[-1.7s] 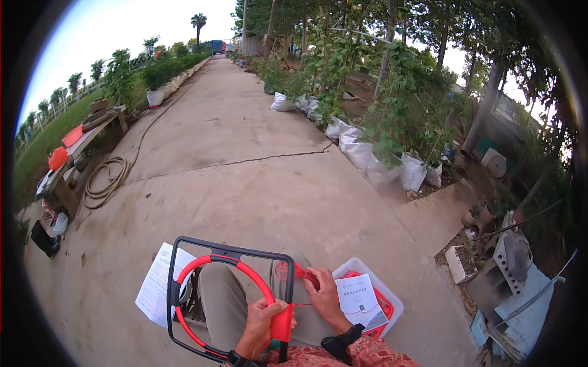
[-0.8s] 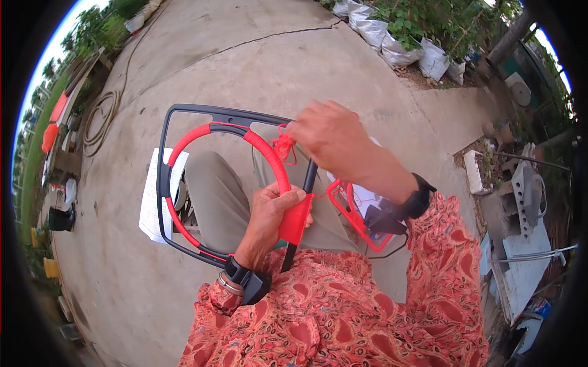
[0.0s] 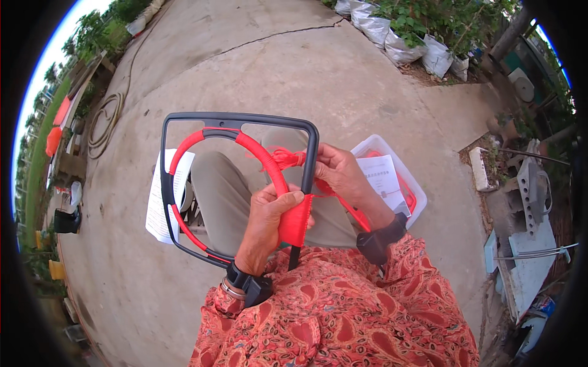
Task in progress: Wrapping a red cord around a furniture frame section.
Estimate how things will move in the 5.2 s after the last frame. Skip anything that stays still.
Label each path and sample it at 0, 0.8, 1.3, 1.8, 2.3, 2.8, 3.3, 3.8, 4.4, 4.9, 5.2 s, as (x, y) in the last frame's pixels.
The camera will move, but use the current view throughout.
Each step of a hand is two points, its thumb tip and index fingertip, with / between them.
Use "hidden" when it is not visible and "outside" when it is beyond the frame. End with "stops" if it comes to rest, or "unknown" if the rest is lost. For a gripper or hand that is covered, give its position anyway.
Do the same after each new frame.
black frame with red-wrapped ring: (239, 189) (238, 192) (235, 191) (232, 190) (235, 191) (224, 201) (223, 198) (227, 199) (226, 196) (228, 196) (233, 194)
bundle of red cord: (292, 161) (271, 182) (279, 183) (280, 185) (270, 184) (370, 176) (423, 182) (376, 188) (385, 166) (354, 185) (374, 174)
left hand: (300, 194)/(299, 191) (296, 188)/(296, 181) (293, 189)/(290, 179) (293, 193)/(290, 181) (295, 194)/(295, 184) (277, 187)/(273, 167) (274, 186)/(270, 170) (280, 189)/(276, 172) (282, 187)/(279, 174) (286, 188)/(284, 181) (286, 185)/(289, 179)
right hand: (310, 162)/(302, 154) (291, 190)/(290, 171) (317, 198)/(318, 185) (347, 178)/(349, 173) (288, 192)/(282, 172) (374, 156)/(371, 156) (415, 176)/(412, 180) (369, 187)/(370, 194) (379, 165)/(379, 165) (346, 184)/(341, 185) (365, 170)/(365, 170)

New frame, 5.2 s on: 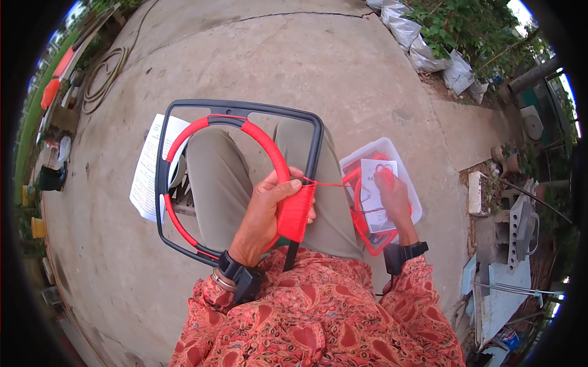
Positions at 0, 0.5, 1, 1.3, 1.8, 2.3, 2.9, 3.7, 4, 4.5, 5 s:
bundle of red cord: (384, 182) (344, 184) (354, 182) (354, 180) (394, 141) (291, 160) (296, 160) (316, 168) (316, 147) (325, 166) (444, 188)
left hand: (299, 183)/(301, 176) (300, 184)/(302, 182) (308, 189)/(307, 187) (308, 189)/(308, 192) (308, 188)/(308, 190) (302, 183)/(302, 183) (311, 187)/(310, 186) (302, 182)/(302, 183) (298, 180)/(298, 182) (295, 181)/(295, 182) (299, 184)/(298, 185)
right hand: (376, 176)/(375, 175) (332, 194)/(330, 183) (345, 194)/(351, 205) (347, 188)/(352, 199) (387, 146)/(378, 140) (307, 164)/(304, 145) (301, 157)/(308, 156) (312, 157)/(321, 151) (318, 177)/(327, 170) (358, 165)/(355, 166) (457, 164)/(455, 172)

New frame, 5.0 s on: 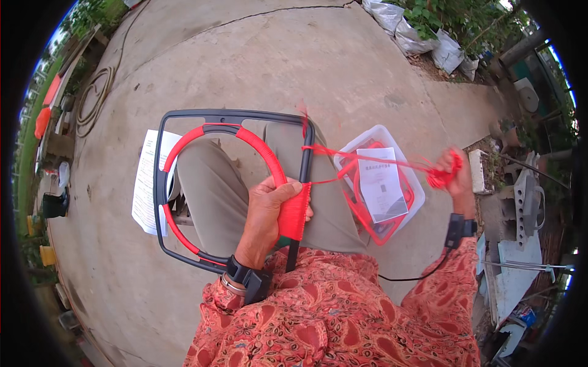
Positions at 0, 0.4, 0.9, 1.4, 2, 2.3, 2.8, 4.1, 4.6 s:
bundle of red cord: (444, 172) (421, 181) (354, 174) (405, 188) (343, 176) (386, 190) (375, 181) (363, 214) (367, 223)
left hand: (294, 184)/(293, 185) (288, 181)/(288, 183) (287, 183)/(286, 186) (295, 184)/(295, 186) (294, 185)/(295, 186) (301, 187)/(301, 189) (298, 186)/(297, 188) (302, 191)/(302, 184) (306, 188)/(304, 187)
right hand: (455, 146)/(454, 154) (428, 157)/(425, 156) (351, 166)/(351, 165) (404, 187)/(404, 183) (331, 173)/(331, 169) (379, 182)/(379, 180) (369, 179)/(368, 172) (354, 191)/(354, 201) (361, 202)/(364, 213)

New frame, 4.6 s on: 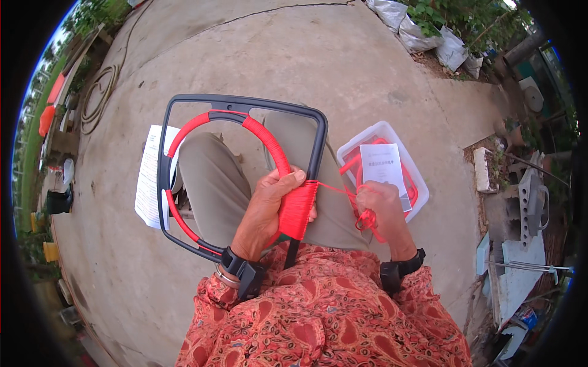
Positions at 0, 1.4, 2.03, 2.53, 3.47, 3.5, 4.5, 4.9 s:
black frame with red-wrapped ring: (239, 179) (235, 181) (227, 183) stops
bundle of red cord: (366, 217) (351, 148) (321, 146) (312, 127) (279, 174) (279, 175) (287, 171) (287, 171)
left hand: (303, 180)/(301, 179) (300, 177)/(300, 180) (288, 179)/(289, 179) (290, 182)/(291, 183) (292, 182)/(293, 167) (292, 182)/(293, 167) (290, 176)/(291, 169) (294, 176)/(296, 171)
right hand: (360, 195)/(363, 206) (353, 122)/(344, 121) (336, 149)/(331, 129) (321, 134)/(317, 130) (301, 171)/(286, 163) (301, 171)/(286, 165) (329, 184)/(328, 182) (299, 155)/(299, 140)

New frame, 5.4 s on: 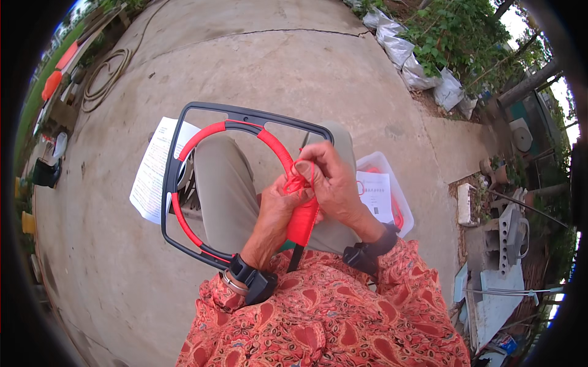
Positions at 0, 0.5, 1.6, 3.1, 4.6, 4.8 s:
black frame with red-wrapped ring: (243, 186) (235, 195) (240, 191) (249, 189) stops
bundle of red cord: (298, 181) (420, 177) (419, 230) (363, 221) (355, 224) (356, 224)
left hand: (311, 188)/(307, 178) (301, 186)/(291, 182) (298, 187)/(288, 183) (311, 192)/(308, 193) (304, 188)/(306, 193) (304, 192)/(308, 191)
right hand: (299, 170)/(300, 159) (415, 168)/(414, 160) (409, 213)/(408, 216) (353, 201)/(356, 211) (346, 205)/(352, 217) (347, 205)/(355, 217)

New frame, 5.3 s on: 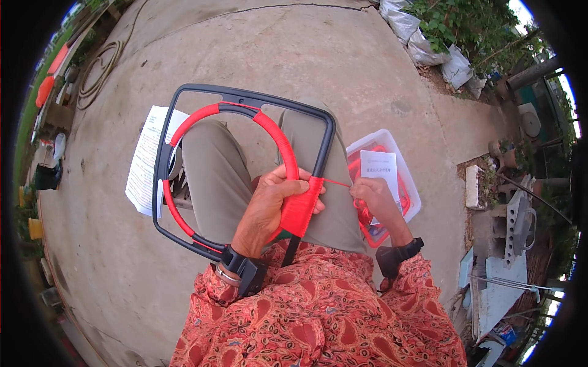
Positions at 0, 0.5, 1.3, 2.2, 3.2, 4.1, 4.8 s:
bundle of red cord: (364, 209) (385, 183) (318, 153) (296, 154) (311, 169) (315, 173) (304, 153)
left hand: (307, 180)/(309, 177) (310, 177)/(309, 180) (311, 175)/(314, 178) (319, 181)/(321, 181) (310, 178)/(313, 166) stops
right hand: (353, 187)/(361, 199) (378, 152)/(372, 158) (333, 166)/(340, 147) (314, 155)/(321, 146) (336, 161)/(329, 151) (363, 196)/(367, 195) (311, 158)/(315, 146)

